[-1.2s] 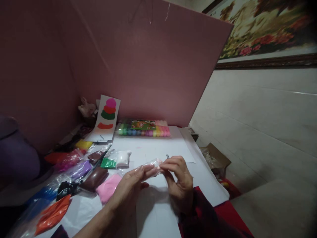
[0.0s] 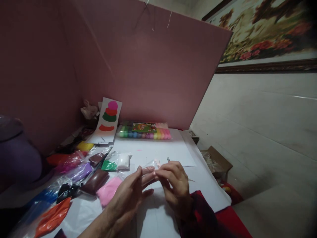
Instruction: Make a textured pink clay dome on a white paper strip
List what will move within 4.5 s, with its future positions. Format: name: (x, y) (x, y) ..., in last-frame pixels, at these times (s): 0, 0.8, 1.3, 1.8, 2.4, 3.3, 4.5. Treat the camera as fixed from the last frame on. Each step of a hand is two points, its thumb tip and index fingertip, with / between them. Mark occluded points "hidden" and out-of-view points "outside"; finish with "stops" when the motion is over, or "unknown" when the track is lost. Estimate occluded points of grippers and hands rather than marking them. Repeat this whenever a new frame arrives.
pale pink clay piece: (157, 164) (160, 166) (157, 166) (159, 166) (159, 170) (159, 172) (165, 171)
left hand: (142, 165)/(153, 169) (146, 170)/(157, 169) (151, 169)/(159, 168) (147, 170)/(150, 168) (147, 172)/(151, 169) (152, 173)/(154, 170) (152, 174)/(153, 171)
right hand: (165, 172)/(162, 173) (168, 171)/(165, 169) (168, 169)/(164, 168) (162, 173)/(160, 165) (161, 174)/(160, 167) (164, 175)/(161, 170) (168, 176)/(165, 173)

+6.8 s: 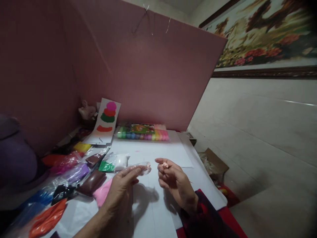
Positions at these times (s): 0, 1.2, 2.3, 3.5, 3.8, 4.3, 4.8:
small clear plastic clay bag: (142, 169) (139, 178) (139, 178) (150, 201) (157, 181) (106, 163) (108, 160)
left hand: (142, 165)/(145, 165) (138, 171)/(137, 173) (139, 171)/(139, 173) (146, 173)/(149, 189) (133, 163)/(131, 172) (68, 153)/(67, 157) (63, 152)/(64, 157)
right hand: (162, 167)/(158, 160) (166, 160)/(157, 161) (165, 159)/(158, 160) (146, 197)/(150, 194) (154, 180)/(155, 180) (107, 159)/(115, 167) (118, 157)/(121, 161)

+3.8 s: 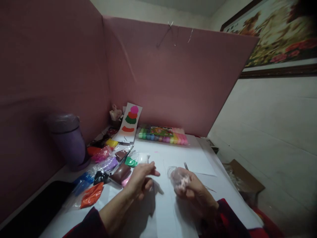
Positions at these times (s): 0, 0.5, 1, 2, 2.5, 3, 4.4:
small clear plastic clay bag: (178, 180) (131, 158) (132, 155) stops
pale pink clay piece: hidden hidden hidden (167, 172) (172, 180) (169, 180) (172, 178)
left hand: (156, 160)/(154, 168) (108, 145)/(106, 148) (105, 143)/(106, 147) (170, 171)/(167, 170) (174, 178)/(170, 182) (172, 179)/(168, 180) (166, 165)/(164, 169)
right hand: (177, 177)/(177, 178) (134, 153)/(140, 161) (142, 153)/(144, 158) (172, 179)/(172, 176) (172, 183)/(170, 183) (172, 184)/(171, 186) (173, 182)/(173, 181)

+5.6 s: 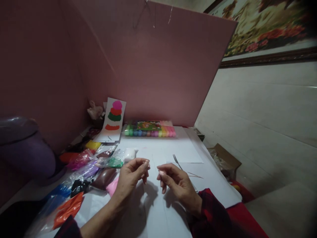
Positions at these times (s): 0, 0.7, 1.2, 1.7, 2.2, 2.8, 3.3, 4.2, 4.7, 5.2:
pale pink clay piece: (161, 173) (162, 178) (162, 178) (162, 178) (159, 179) (152, 182) (152, 177) (145, 169) (151, 177) (151, 177)
left hand: (150, 162)/(148, 163) (101, 144)/(98, 149) (102, 163)/(101, 164) (101, 157)/(100, 159) (147, 172)/(149, 167) (158, 180)/(156, 179) (152, 178)/(157, 174) (144, 175)/(150, 164) (149, 180)/(155, 175) (147, 179)/(156, 175)
right hand: (162, 175)/(157, 170) (160, 179)/(161, 181) (161, 178)/(161, 180) (160, 179)/(161, 180) (159, 183)/(160, 180) (163, 181)/(161, 184) (163, 177)/(157, 183) (166, 175)/(158, 181) (164, 179)/(156, 185) (162, 182)/(154, 182)

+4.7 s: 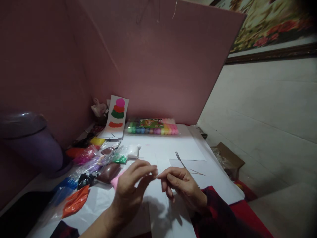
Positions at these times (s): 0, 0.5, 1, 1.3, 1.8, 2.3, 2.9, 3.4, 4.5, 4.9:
pale pink clay piece: (155, 173) (154, 172) (150, 170) (155, 173) (159, 180) (160, 182) (165, 183) (150, 167) (155, 176) (161, 180)
left hand: (152, 175)/(159, 171) (151, 174)/(159, 170) (154, 170)/(151, 164) (157, 177)/(160, 168) (159, 182)/(161, 179) (158, 184)/(167, 181) (160, 182)/(165, 182) (154, 164)/(154, 163) (160, 174)/(161, 174) (166, 190)/(160, 172)
right hand: (167, 175)/(159, 180) (165, 177)/(157, 177) (162, 180)/(167, 181) (163, 183)/(166, 186) (164, 184)/(167, 192) (166, 181)/(168, 189) (168, 182)/(169, 191) (165, 180)/(166, 175) (167, 182)/(162, 180) (165, 183)/(160, 180)

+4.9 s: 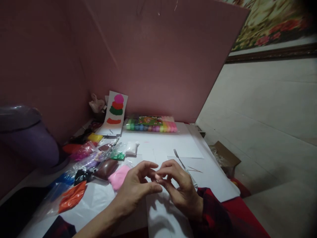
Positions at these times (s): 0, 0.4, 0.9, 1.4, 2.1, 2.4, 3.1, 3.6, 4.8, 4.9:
pale pink clay piece: (158, 177) (167, 167) (172, 158) (179, 135) (156, 149) (154, 151) stops
left hand: (163, 187)/(157, 168) (135, 151)/(156, 157) (154, 179)/(159, 170) (155, 213)/(162, 183) (163, 220)/(165, 190) (163, 222)/(165, 190) (163, 221)/(165, 190) (163, 222)/(165, 190) (163, 218)/(165, 190) (163, 218)/(165, 190)
right hand: (163, 179)/(157, 176) (168, 170)/(167, 164) (171, 159)/(171, 158) (179, 134)/(178, 134) (157, 151)/(155, 150) (155, 152)/(153, 152) (163, 158)/(151, 151) (163, 159)/(151, 154) stops

